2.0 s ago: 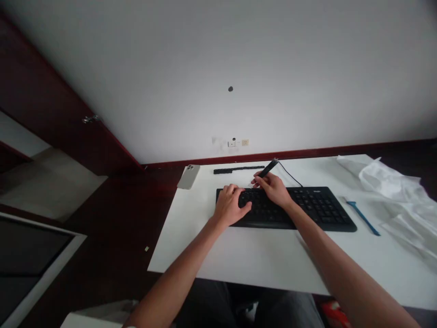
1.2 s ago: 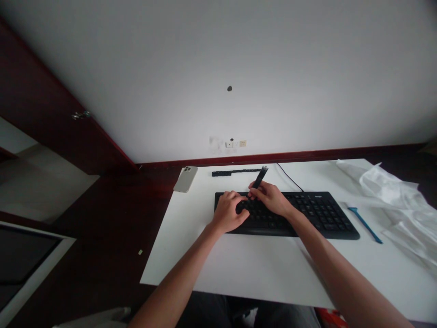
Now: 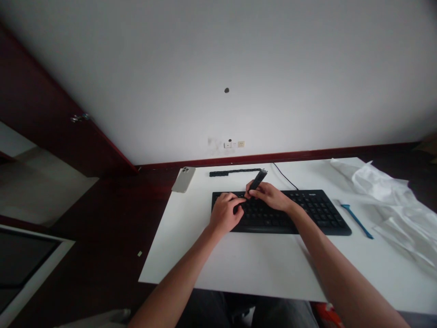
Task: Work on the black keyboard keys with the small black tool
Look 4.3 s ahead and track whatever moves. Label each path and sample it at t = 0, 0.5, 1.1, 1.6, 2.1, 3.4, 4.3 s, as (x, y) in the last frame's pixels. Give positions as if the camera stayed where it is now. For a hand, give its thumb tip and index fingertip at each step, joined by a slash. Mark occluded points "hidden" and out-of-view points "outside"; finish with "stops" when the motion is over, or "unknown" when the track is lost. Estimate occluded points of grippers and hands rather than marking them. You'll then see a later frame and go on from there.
small black pen-shaped cleaning tool: (257, 181) (262, 175) (259, 177) (257, 178) (257, 188) (269, 182) (270, 184)
left hand: (240, 206)/(247, 200) (249, 207)/(248, 197) (249, 209)/(250, 200) (245, 210)/(250, 200) (247, 212)/(251, 202) (253, 207)/(256, 200) (253, 209)/(260, 202)
right hand: (250, 192)/(247, 194) (253, 183)/(252, 184) (252, 186)/(251, 187) (251, 188)/(249, 189) (251, 196)/(248, 196) (260, 190)/(258, 189) (261, 192)/(259, 195)

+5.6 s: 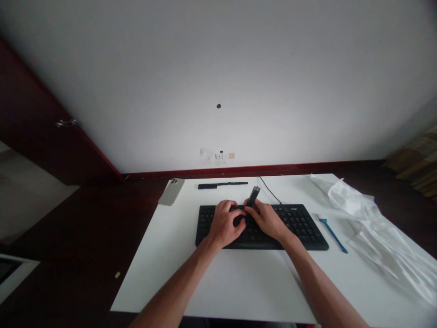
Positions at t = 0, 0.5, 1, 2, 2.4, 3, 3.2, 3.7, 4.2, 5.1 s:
small black pen-shaped cleaning tool: (253, 198) (258, 198) (261, 198) (262, 194) (259, 198) (260, 199) (263, 198) (264, 197) (269, 192) (266, 193)
left hand: (244, 219)/(246, 215) (246, 222)/(249, 218) (245, 222)/(250, 218) (247, 221)/(251, 213) (247, 216)/(247, 212) (247, 216)/(247, 213) (247, 217)/(248, 214) (247, 215)/(247, 213) (252, 217)/(252, 212) (256, 218)/(255, 213)
right hand: (247, 207)/(245, 206) (250, 208)/(248, 209) (252, 206)/(250, 206) (255, 204)/(253, 204) (253, 208)/(251, 207) (254, 209)/(252, 209) (256, 207)/(253, 209) (256, 206)/(254, 207) (260, 201)/(259, 200) (259, 202)/(258, 202)

